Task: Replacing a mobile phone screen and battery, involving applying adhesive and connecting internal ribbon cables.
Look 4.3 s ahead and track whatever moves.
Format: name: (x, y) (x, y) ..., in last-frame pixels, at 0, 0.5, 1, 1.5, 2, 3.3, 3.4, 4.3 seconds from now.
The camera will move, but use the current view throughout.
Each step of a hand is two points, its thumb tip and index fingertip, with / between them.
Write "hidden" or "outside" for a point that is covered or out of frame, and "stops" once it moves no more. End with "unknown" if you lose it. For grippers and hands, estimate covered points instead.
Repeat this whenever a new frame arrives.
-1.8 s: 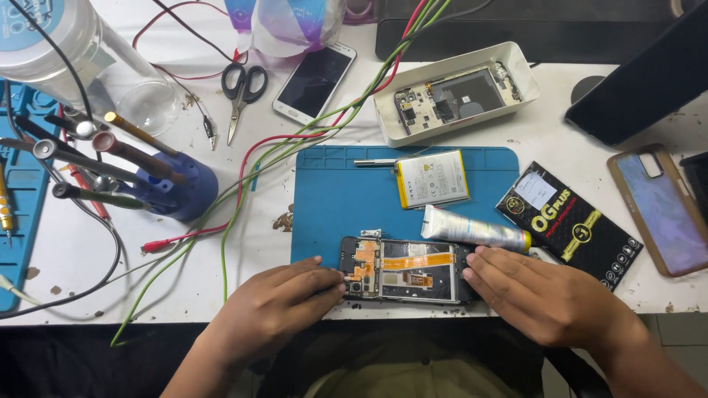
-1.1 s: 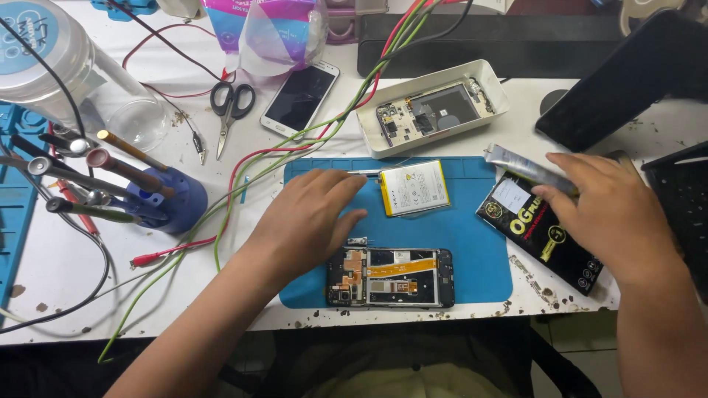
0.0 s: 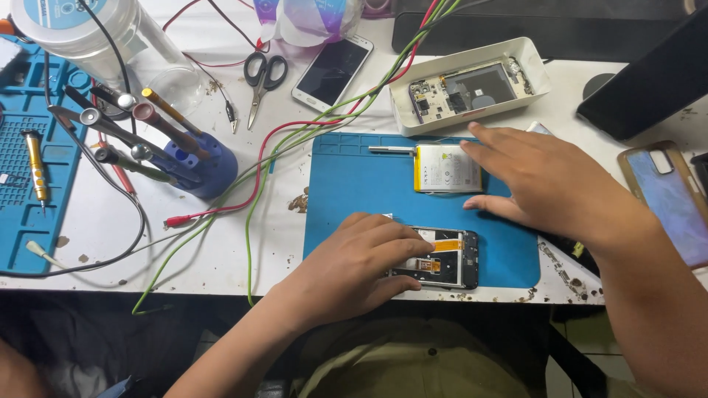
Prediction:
white and yellow phone battery: (448, 169) (448, 169) (448, 169) (448, 169) (448, 171) (422, 252) (422, 252) (409, 263)
opened black phone with orange ribbon cables: (418, 258) (406, 252) (401, 250) (412, 250) (410, 252) (411, 251) (412, 251) (400, 252)
left hand: (419, 284)/(429, 252) (369, 280)/(367, 227) (363, 277)/(366, 232) (393, 295)/(384, 259) (391, 291)/(384, 259) (379, 272)/(372, 253) (379, 271)/(370, 244) (390, 258)/(382, 202)
right hand: (475, 210)/(467, 143) (412, 276)/(401, 257) (406, 273)/(392, 259) (440, 229)/(422, 208) (460, 201)/(450, 156) (437, 282)/(429, 247) (439, 281)/(431, 246) (403, 244)/(389, 231)

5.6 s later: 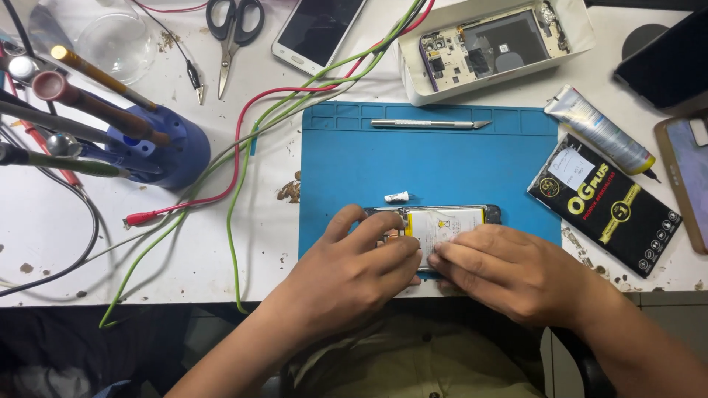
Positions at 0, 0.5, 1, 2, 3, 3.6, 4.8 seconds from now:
white and yellow phone battery: (445, 234) (446, 235) (444, 235) (430, 237) (443, 245) (445, 244) (435, 240)
left hand: (418, 266)/(406, 259) (415, 271)/(416, 252) (437, 286)/(425, 254) (416, 285)/(416, 259) (418, 288)/(416, 259) (419, 288)/(418, 258) (366, 263)/(374, 247)
right hand: (446, 282)/(438, 261) (448, 278)/(443, 243) (459, 258)/(451, 234) (427, 244)/(404, 221) (436, 228)/(401, 228) (435, 245)/(400, 229) (425, 267)/(407, 253)

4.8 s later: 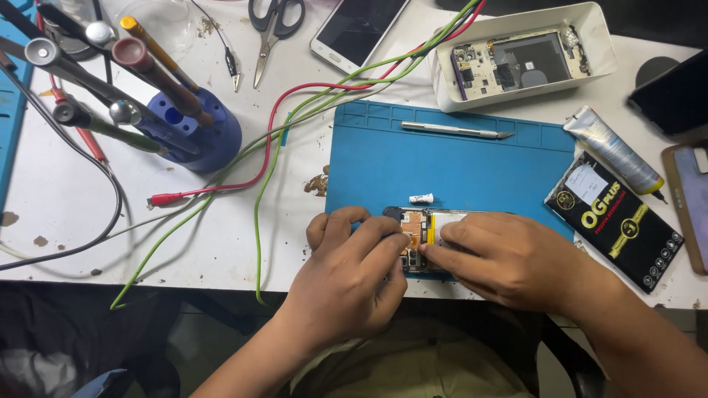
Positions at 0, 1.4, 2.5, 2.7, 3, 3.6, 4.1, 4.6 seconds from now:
left hand: (394, 259)/(403, 243) (387, 257)/(396, 243) (411, 271)/(406, 256) (412, 273)/(411, 204) (410, 272)/(404, 199) (407, 274)/(405, 216) (414, 252)/(410, 239) (482, 295)/(428, 251)
right hand: (449, 268)/(431, 253) (447, 259)/(423, 249) (465, 259)/(431, 261) (479, 244)/(433, 260) (496, 234)/(439, 261) (464, 257)/(442, 233) (505, 258)/(494, 235) (519, 291)/(464, 225)

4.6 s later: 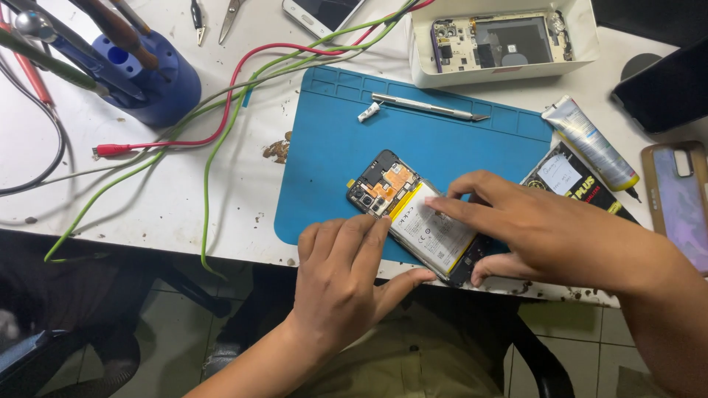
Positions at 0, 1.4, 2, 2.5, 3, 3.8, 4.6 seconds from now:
white and yellow phone battery: (434, 229) (434, 234) (436, 225) (435, 225) (437, 222) (437, 221) (415, 216)
opened black phone with orange ribbon cables: (420, 219) (420, 219) (422, 217) (422, 215) (423, 212) (425, 212) (409, 209)
left hand: (435, 274)/(384, 225) (432, 264)/(387, 224) (432, 263)/(389, 231) (433, 260)/(388, 230) (446, 268)/(435, 253) (435, 257)/(444, 257) (431, 273)/(438, 258)
right hand: (481, 279)/(429, 206) (480, 286)/(412, 202) (454, 296)/(449, 255) (452, 293)/(452, 257) (480, 275)/(475, 251) (483, 258)/(482, 235) (414, 217)/(401, 199)

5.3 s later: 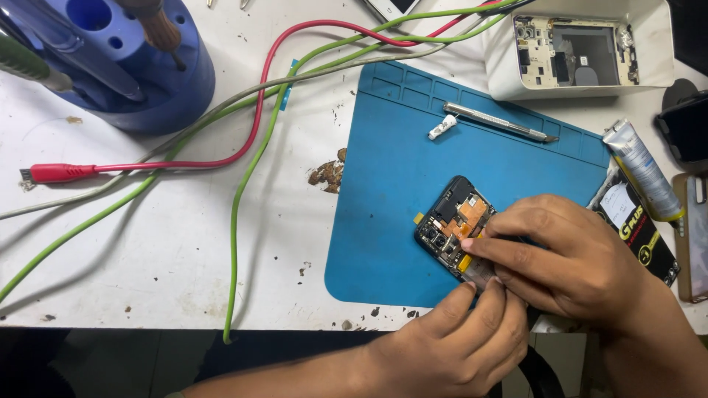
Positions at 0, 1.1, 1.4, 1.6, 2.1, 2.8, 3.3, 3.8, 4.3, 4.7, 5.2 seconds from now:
white and yellow phone battery: (487, 272) (487, 273) (487, 272) (488, 273) (489, 272) (494, 275) (499, 280) (498, 279) (497, 278) (499, 279) (503, 284)
left hand: (520, 338)/(518, 310) (523, 341)/(517, 310) (522, 340)/(516, 307) (523, 341)/(515, 309) (522, 340)/(516, 309) (526, 343)/(516, 310) (516, 356)/(524, 307) (522, 358)/(516, 319) (516, 353)/(512, 316) (516, 360)/(516, 315) (497, 338)/(468, 296)
right hand: (495, 266)/(473, 242) (490, 271)/(470, 244) (491, 272)/(470, 242) (488, 270)/(470, 242) (497, 261)/(479, 241) (485, 259)/(474, 246) (491, 269)/(464, 247) (491, 258)/(480, 252) (495, 257)/(486, 254) (485, 258)/(484, 256) (506, 262)/(490, 237)

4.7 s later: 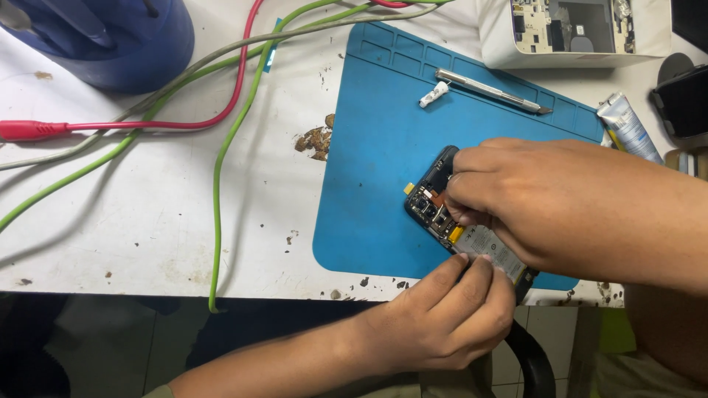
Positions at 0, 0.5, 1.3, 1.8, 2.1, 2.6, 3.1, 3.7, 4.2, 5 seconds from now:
opened black phone with orange ribbon cables: (471, 226) (476, 225) (479, 224) (478, 224) (478, 225) (478, 223) (481, 221) (479, 223) (479, 223) (484, 220)
left hand: (506, 324)/(507, 282) (487, 299)/(459, 262) (501, 276)/(457, 238) (504, 273)/(459, 235) (505, 274)/(458, 231) (508, 275)/(460, 233) (508, 270)/(462, 229) stops
right hand: (477, 230)/(476, 228) (498, 231)/(482, 207) (486, 234)/(467, 204) (491, 229)/(464, 207) (491, 233)/(465, 211) (493, 232)/(471, 215) (499, 254)/(472, 217) (483, 248)/(465, 215) (488, 246)/(465, 217) (500, 257)/(471, 218)

